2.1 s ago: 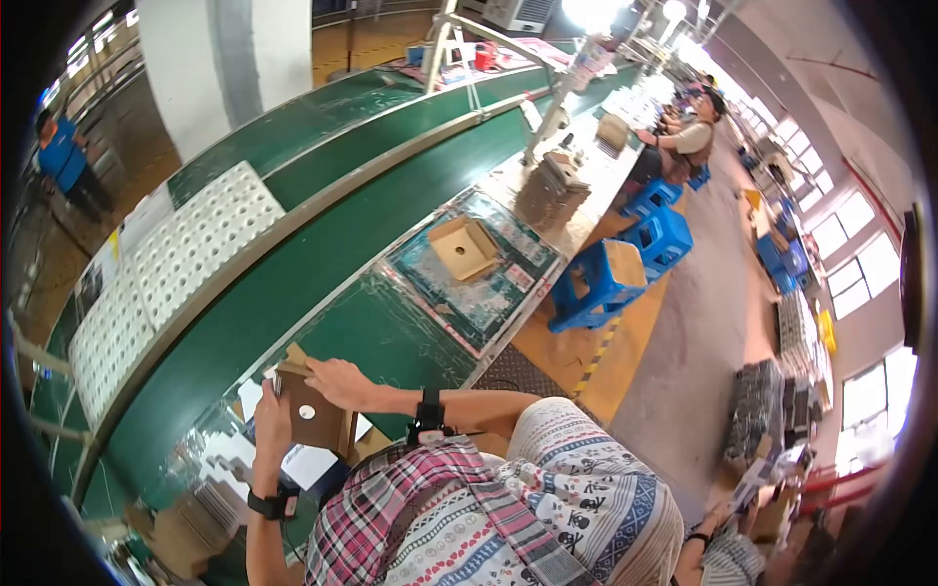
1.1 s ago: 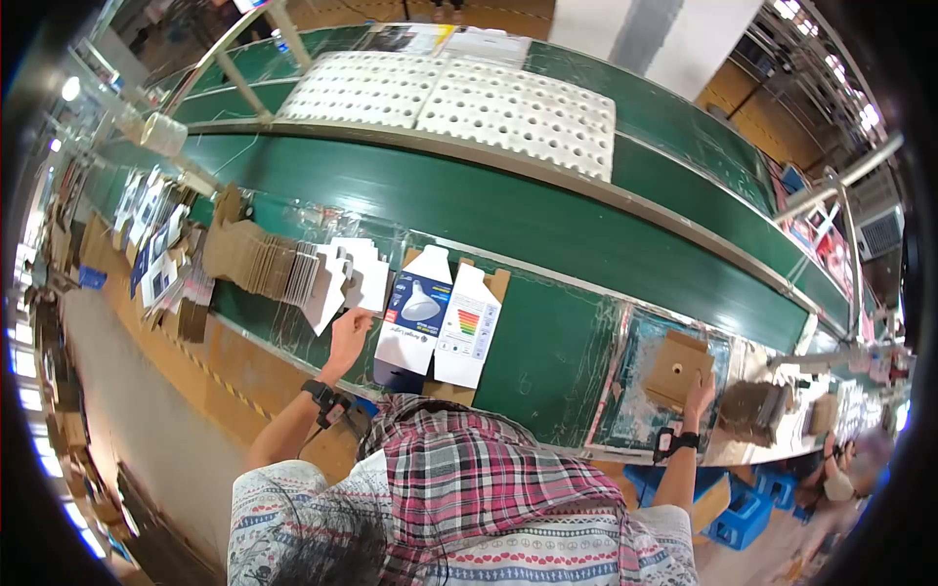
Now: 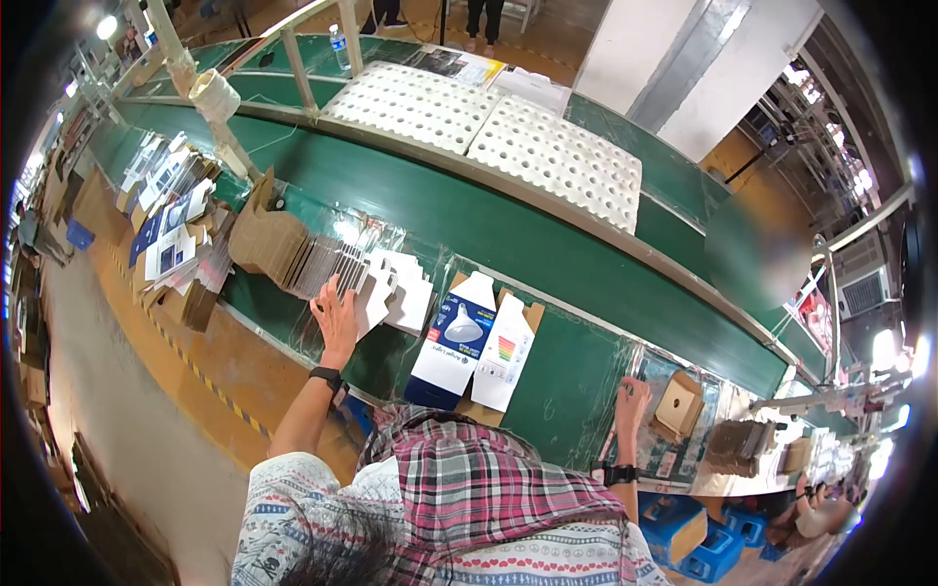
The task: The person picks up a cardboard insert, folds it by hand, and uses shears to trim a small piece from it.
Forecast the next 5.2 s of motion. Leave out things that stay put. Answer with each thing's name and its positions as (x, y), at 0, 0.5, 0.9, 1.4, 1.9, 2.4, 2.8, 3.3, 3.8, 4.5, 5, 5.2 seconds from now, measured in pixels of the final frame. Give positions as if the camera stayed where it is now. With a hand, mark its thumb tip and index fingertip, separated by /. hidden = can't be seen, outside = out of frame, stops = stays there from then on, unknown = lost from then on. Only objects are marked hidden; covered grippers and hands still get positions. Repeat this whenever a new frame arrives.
brown cardboard insert with round hole: (369, 297) (370, 302) (361, 297) (422, 328) (458, 373) (466, 378) (480, 384) (479, 378) (508, 376) (539, 348) (559, 335) (571, 335)
left hand: (349, 303)/(347, 293) (343, 286)/(339, 280) (321, 282)/(317, 271) (370, 288)/(373, 278) (463, 337)/(466, 328) (472, 349)/(484, 333) (482, 348)/(493, 341) (482, 338)/(485, 337) (508, 321)/(510, 339) (517, 323)/(523, 312) (538, 345)/(545, 319) (539, 327)/(544, 306)
right hand: (620, 390)/(623, 382) (616, 397)/(615, 394) (610, 406)/(608, 404) (532, 338)/(528, 325) (495, 354)/(486, 344) (492, 355)/(495, 344) (512, 359)/(494, 364) (492, 360)/(494, 358) (525, 349)/(520, 340) (572, 331)/(576, 316) (583, 342)/(582, 337) (613, 344)/(594, 331)

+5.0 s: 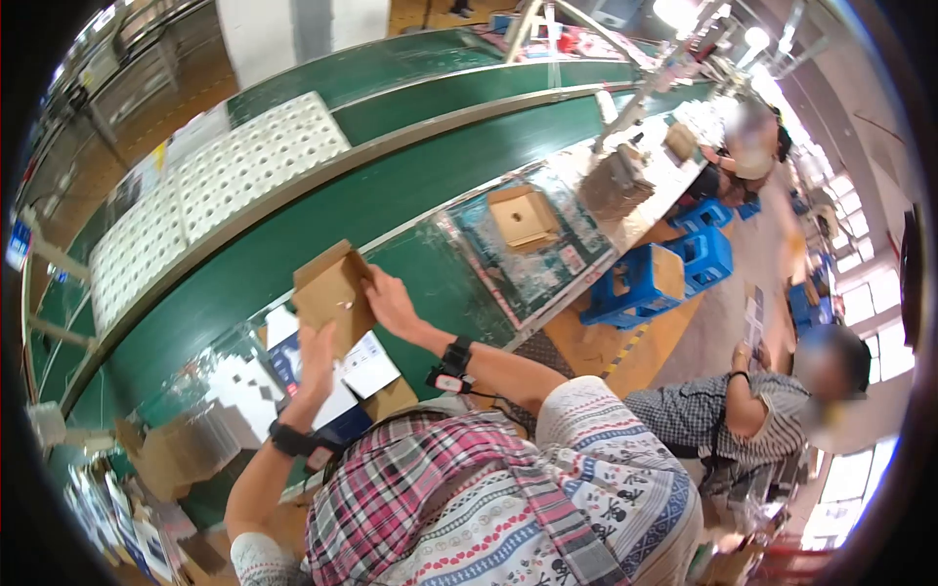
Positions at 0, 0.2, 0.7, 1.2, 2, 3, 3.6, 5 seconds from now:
brown cardboard insert with round hole: (336, 299) (339, 290) (376, 293) (470, 251) (526, 217) stops
brown cardboard insert with round hole: hidden hidden hidden hidden hidden (226, 407) (272, 387) (362, 361)
left hand: (329, 324)/(317, 299) (317, 311)/(309, 291) (358, 305)/(353, 288) (359, 300)/(361, 297) (269, 405)/(245, 395) (228, 416)/(218, 411) (233, 382)/(234, 368) (331, 340)/(328, 331)
right hand: (363, 278)/(364, 273) (382, 253)/(361, 261) (402, 274)/(398, 275) (497, 234)/(492, 227) (539, 201)/(542, 191) (476, 232)/(471, 232) (371, 284)/(360, 272) (358, 319)/(346, 314)

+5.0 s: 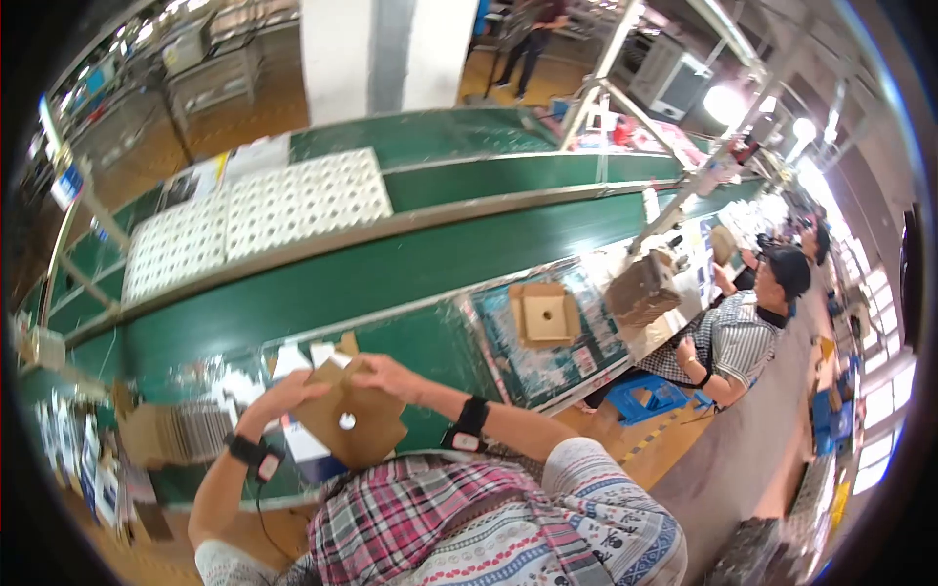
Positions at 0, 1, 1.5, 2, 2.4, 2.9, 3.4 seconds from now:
brown cardboard insert with round hole: (349, 416) (356, 417) (355, 413) (357, 416) (354, 423) (359, 423) (337, 367)
left hand: (326, 390)/(327, 381) (332, 387)/(340, 375) (333, 383)/(340, 373) (329, 373)/(346, 381) (330, 394)/(352, 394) (348, 408)/(333, 390) (305, 359)/(304, 341)
right hand: (353, 380)/(345, 372) (373, 386)/(356, 400) (354, 395)/(362, 390) (364, 391)/(359, 382) (359, 396)/(348, 382) (358, 395)/(357, 385) (368, 342)/(369, 342)

